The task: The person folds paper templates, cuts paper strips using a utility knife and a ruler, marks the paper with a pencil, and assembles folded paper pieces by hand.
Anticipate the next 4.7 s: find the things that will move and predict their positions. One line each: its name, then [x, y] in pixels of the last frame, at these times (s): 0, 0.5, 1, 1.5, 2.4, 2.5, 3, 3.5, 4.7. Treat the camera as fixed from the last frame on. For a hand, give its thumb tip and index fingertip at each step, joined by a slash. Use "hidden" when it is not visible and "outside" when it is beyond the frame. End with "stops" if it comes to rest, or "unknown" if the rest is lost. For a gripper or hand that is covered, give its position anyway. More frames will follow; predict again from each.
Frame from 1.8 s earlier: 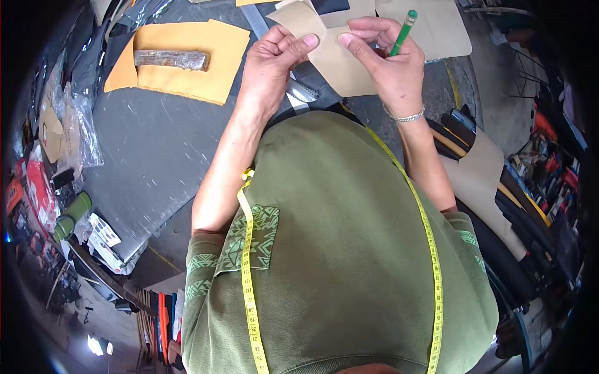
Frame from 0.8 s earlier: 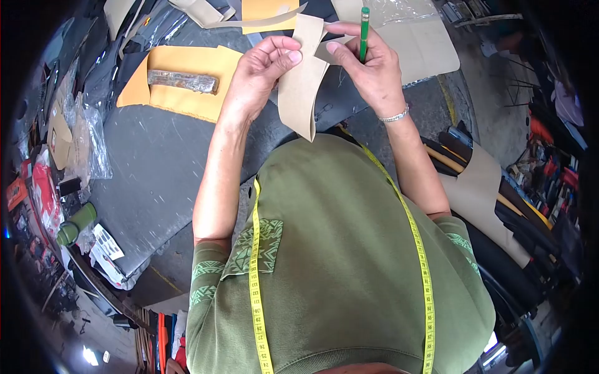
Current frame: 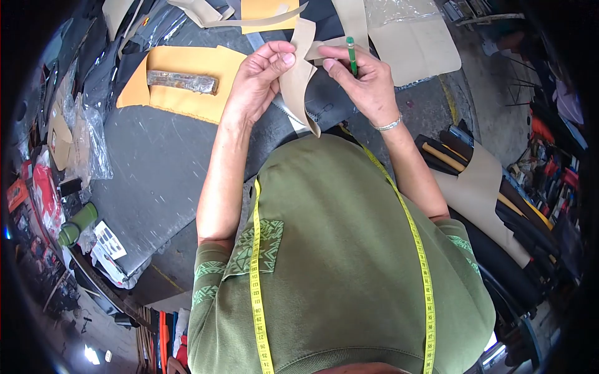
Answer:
beige notched paper strip: [296, 86] [299, 87] [297, 85] [305, 81] [308, 91] [315, 88] [323, 100] [321, 104] [321, 109]
green pencil: [353, 60] [368, 52] [365, 52] [354, 49] [351, 54] [359, 54] [373, 69] [382, 78] [372, 84]
left hand: [290, 56]/[293, 50] [292, 63]/[300, 56] [292, 61]/[299, 55] [304, 57]/[300, 44] [303, 60]/[306, 56] [304, 62]/[310, 58] [313, 77]/[309, 61] [315, 83]/[315, 69] [317, 91]/[316, 81]
right hand: [326, 64]/[324, 52] [335, 61]/[324, 55] [317, 76]/[316, 57] [319, 70]/[318, 61] [327, 70]/[323, 67] [331, 71]/[330, 65] [344, 89]/[343, 86] [338, 86]/[350, 90] [333, 94]/[342, 95]

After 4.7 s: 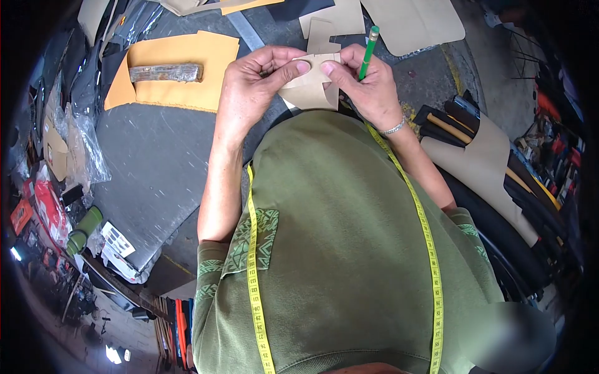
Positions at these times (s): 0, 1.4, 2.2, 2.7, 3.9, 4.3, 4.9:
beige notched paper strip: [311, 86] [307, 86] [319, 98] [318, 95] [321, 101] [319, 93] [315, 95]
green pencil: [368, 54] [347, 27] [355, 19] [331, 19] [335, 28] [333, 24] [336, 37]
left hand: [305, 66]/[303, 55] [288, 64]/[285, 49] [277, 86]/[266, 65] [257, 65]/[253, 54] [287, 52]/[277, 48] [285, 40]/[268, 32] [284, 43]/[263, 29]
right hand: [324, 68]/[335, 69] [323, 48]/[334, 35] [342, 47]/[311, 31] [304, 53]/[308, 34] [307, 68]/[312, 50] [304, 63]/[310, 47] [303, 66]/[305, 53]

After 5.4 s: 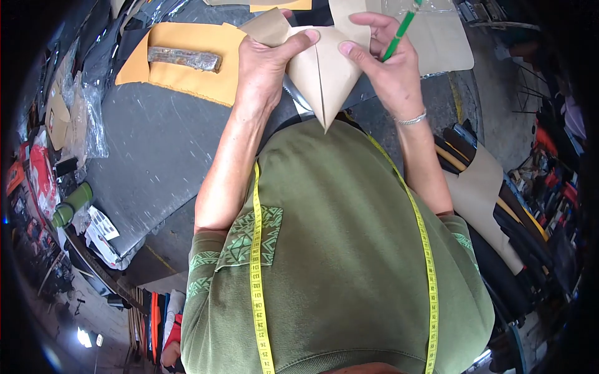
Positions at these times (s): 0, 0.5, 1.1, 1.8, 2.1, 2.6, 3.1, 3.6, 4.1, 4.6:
beige notched paper strip: [326, 93] [322, 102] [325, 105] [328, 107] [330, 108] [333, 107] stops
green pencil: [400, 34] [409, 64] [411, 66] [406, 55] [394, 41] [383, 52] [386, 46] [393, 48] stops
left hand: [316, 35]/[293, 16] [321, 45]/[300, 25] [329, 46]/[307, 33] [333, 50]/[319, 31] outside/[319, 17] [338, 53]/[327, 35] stops
right hand: [342, 44]/[355, 19] [345, 56]/[357, 58] [349, 58]/[360, 61] [354, 57]/[366, 48] [363, 60]/[364, 38] [361, 59]/[350, 44] [362, 59]/[362, 54] stops

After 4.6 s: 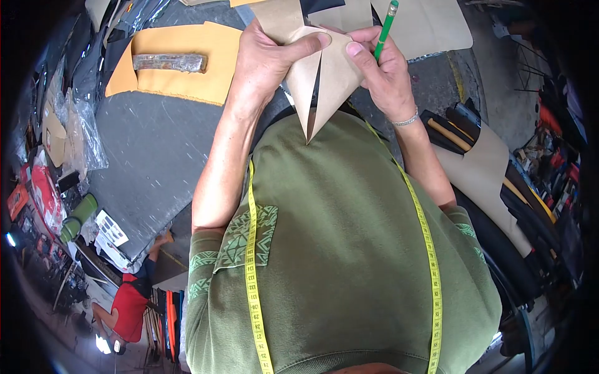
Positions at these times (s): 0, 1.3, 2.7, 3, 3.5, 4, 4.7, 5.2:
beige notched paper strip: [324, 99] [322, 102] [232, 72] [223, 89] [201, 102] [166, 90] [238, 120] [240, 122]
green pencil: [385, 34] [374, 50] [348, 35] [325, 20] [356, 59] stops
grey utility knife: hidden hidden [297, 88] [297, 88] [262, 70] [285, 68] [340, 65] [369, 88]
long steel ruler: hidden hidden [261, 45] [261, 45] [261, 45] [261, 45] [309, 38] [342, 69]
left hand: [325, 39]/[312, 22] [329, 47]/[293, 22] [165, 52]/[160, 47] [161, 75]/[157, 72] [135, 103]/[132, 98] [108, 132]/[120, 114] [214, 142]/[206, 136] [288, 120]/[279, 98]
right hand: [348, 46]/[346, 40] [356, 52]/[351, 47] [344, 48]/[342, 36] [321, 37]/[322, 16] [268, 78]/[268, 56] [275, 84]/[292, 70] [339, 72]/[350, 66] [360, 89]/[367, 79]

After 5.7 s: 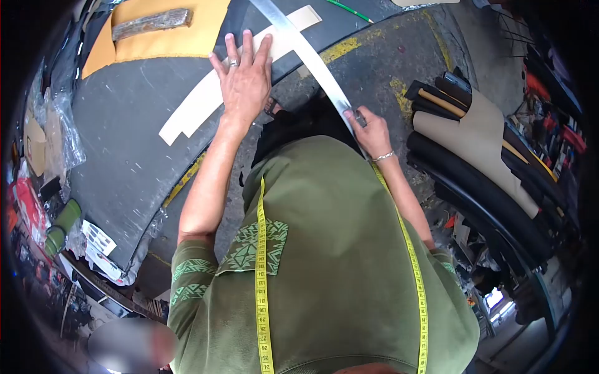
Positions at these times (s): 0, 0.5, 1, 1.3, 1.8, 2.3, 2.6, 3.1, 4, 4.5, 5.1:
grey utility knife: [358, 118] [332, 67] [330, 55] [331, 54] [331, 54] [330, 56] [331, 58] [330, 45] [310, 44] [321, 60] [344, 78]
long steel ruler: [315, 64] [310, 62] [309, 57] [308, 56] [308, 55] [309, 57] [310, 58] [311, 58] [310, 57] [313, 61] [313, 51]
left hand: [270, 59]/[268, 36] [293, 41]/[278, 13] stops
right hand: [346, 113]/[356, 118] [319, 68]/[321, 67] [314, 56]/[318, 58] [313, 54]/[316, 58] [314, 53]/[317, 58] [314, 55]/[318, 57] [315, 56]/[319, 58] [334, 60]/[334, 32] [322, 60]/[312, 33] [329, 77]/[322, 49] [336, 77]/[343, 79]

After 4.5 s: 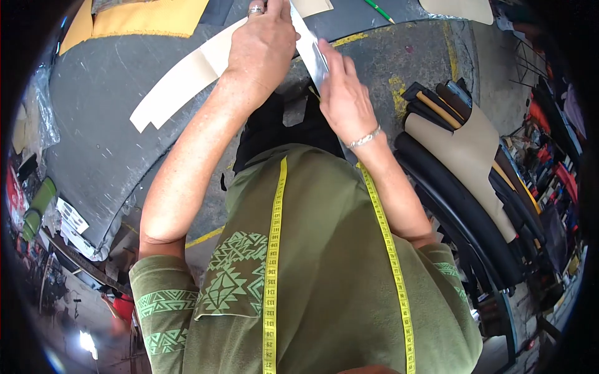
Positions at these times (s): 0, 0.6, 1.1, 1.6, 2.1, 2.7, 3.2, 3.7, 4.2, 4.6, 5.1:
beige notched paper strip: [208, 62] [209, 62] [252, 70] [329, 48] [328, 51] [328, 43] [320, 27] stops
grey utility knife: [322, 58] [344, 82] [380, 110] [352, 104] [361, 106] [352, 93] [329, 53] stops
long steel ruler: [312, 56] [314, 44] [346, 38] [318, 44] [318, 45] [314, 43] [307, 24] [301, 20] stops
left hand: [290, 38]/[275, 19] [276, 42]/[251, 9] [268, 42]/[250, 31] [300, 22]/[287, 18] [282, 14]/outside [278, 12]/outside outside unknown
right hand: [327, 79]/[326, 45] [336, 81]/[343, 82] [365, 102]/[375, 108] [338, 98]/[350, 98] [345, 99]/[354, 99] [338, 87]/[349, 86] [317, 63]/[330, 33] [314, 60]/[325, 28] stops

